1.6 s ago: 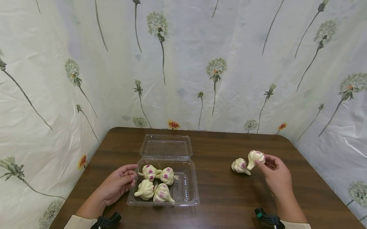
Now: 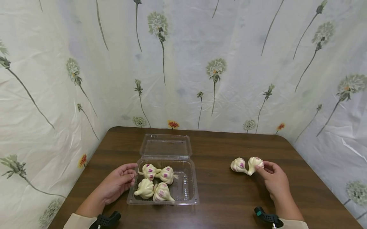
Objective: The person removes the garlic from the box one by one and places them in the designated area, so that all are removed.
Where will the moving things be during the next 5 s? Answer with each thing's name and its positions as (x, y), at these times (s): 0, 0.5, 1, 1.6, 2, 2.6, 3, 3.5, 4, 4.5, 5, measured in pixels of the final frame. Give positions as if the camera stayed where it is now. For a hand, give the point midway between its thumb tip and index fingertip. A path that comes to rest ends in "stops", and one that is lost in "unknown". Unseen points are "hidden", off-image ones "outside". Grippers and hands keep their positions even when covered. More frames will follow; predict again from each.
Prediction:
right hand: (263, 161) (262, 163) (263, 163) (264, 162) (264, 162) (269, 157) (262, 156) (252, 157) (241, 161) (230, 165) (216, 171)

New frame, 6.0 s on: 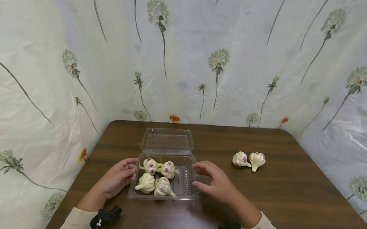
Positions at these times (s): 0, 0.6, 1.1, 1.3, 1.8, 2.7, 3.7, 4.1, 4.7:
right hand: (199, 172) (188, 171) (179, 172) (176, 173) (171, 176) (169, 181) stops

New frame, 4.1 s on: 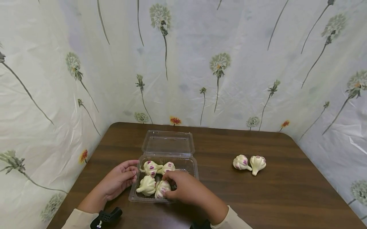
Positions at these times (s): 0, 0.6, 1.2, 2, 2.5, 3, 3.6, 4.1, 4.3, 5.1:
white garlic bulb with purple streaks: (163, 189) (164, 189) (164, 188) (164, 185) (165, 182) (169, 178) (176, 174) (182, 171) (185, 170) (199, 164)
right hand: (170, 186) (171, 185) (171, 183) (172, 181) (174, 178) (179, 173) (185, 170) (191, 167) (195, 165) (208, 161)

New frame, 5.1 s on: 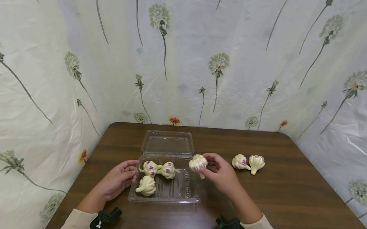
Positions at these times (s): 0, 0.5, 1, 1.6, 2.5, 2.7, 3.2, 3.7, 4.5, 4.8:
white garlic bulb with purple streaks: (198, 163) (205, 162) (214, 162) (225, 160) (244, 157) (249, 157) (260, 156) (267, 158) (275, 161) (275, 162)
right hand: (207, 160) (214, 159) (222, 158) (233, 156) (252, 153) (256, 153) (267, 153) (274, 154) (283, 156) (282, 159)

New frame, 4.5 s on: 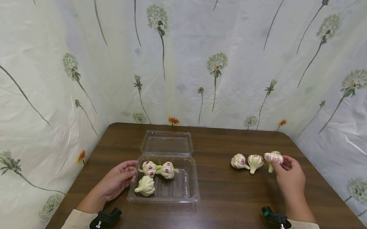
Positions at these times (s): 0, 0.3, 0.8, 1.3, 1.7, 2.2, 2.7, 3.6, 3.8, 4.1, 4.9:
right hand: (282, 155) (281, 158) (281, 158) (282, 158) (280, 160) (281, 160) (285, 157) (261, 149) (252, 149) (233, 149) (198, 155)

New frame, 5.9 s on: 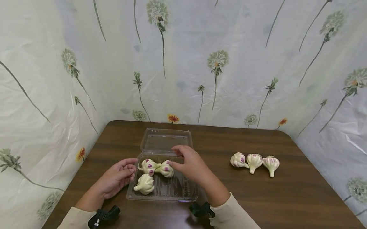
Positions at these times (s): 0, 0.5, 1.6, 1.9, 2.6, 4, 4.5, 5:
white garlic bulb with purple streaks: (166, 169) (166, 169) (166, 169) (165, 170) (166, 169) (167, 163) (169, 160) (175, 157)
right hand: (178, 155) (174, 158) (173, 166) (173, 167) (173, 167) (174, 161) (176, 159) (183, 156)

